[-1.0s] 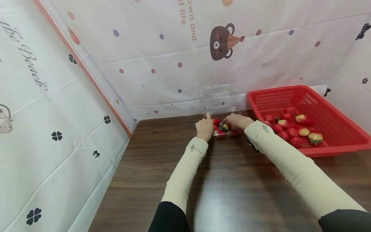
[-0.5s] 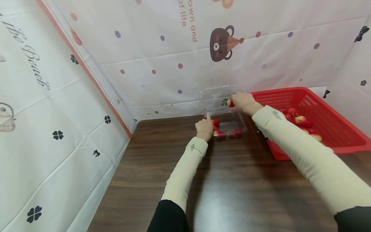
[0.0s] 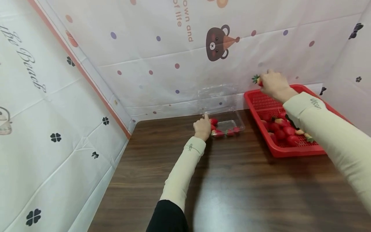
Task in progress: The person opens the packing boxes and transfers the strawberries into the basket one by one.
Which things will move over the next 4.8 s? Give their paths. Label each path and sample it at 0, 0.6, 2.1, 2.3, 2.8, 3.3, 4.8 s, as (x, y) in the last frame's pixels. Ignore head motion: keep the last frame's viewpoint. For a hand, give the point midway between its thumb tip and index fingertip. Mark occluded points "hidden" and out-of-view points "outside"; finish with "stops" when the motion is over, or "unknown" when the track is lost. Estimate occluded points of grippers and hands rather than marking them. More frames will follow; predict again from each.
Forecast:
red and yellow strawberry: (259, 81) (288, 87) hidden hidden hidden hidden hidden
small red strawberry: (237, 130) (237, 130) (237, 130) (237, 130) (237, 130) (237, 130) (255, 62)
right hand: (265, 85) (296, 90) unknown

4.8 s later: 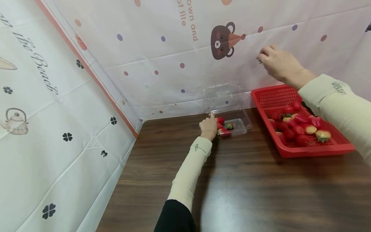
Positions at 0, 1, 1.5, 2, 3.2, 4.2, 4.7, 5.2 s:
small red strawberry: (228, 127) (228, 127) (228, 127) hidden (227, 106) (263, 59) (287, 76) (283, 113)

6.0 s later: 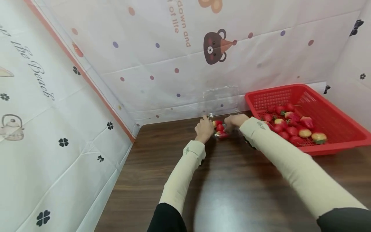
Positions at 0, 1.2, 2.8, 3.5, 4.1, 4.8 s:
small red strawberry: (220, 128) (226, 115) (283, 70) hidden hidden hidden

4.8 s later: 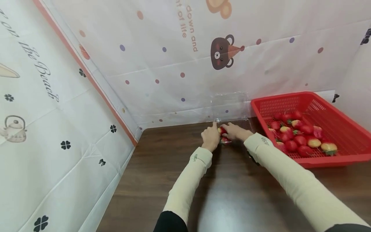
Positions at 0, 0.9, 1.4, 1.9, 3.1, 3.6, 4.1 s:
red and yellow strawberry: (222, 131) (221, 132) (225, 131) (234, 111) hidden hidden hidden
right hand: (225, 131) (222, 134) (228, 133) (238, 113) unknown

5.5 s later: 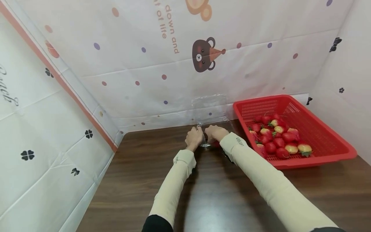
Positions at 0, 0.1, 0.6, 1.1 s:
red strawberry with green leaves: (208, 137) (209, 137) (215, 136) (210, 107)
right hand: (212, 141) (214, 141) (218, 139) (210, 109)

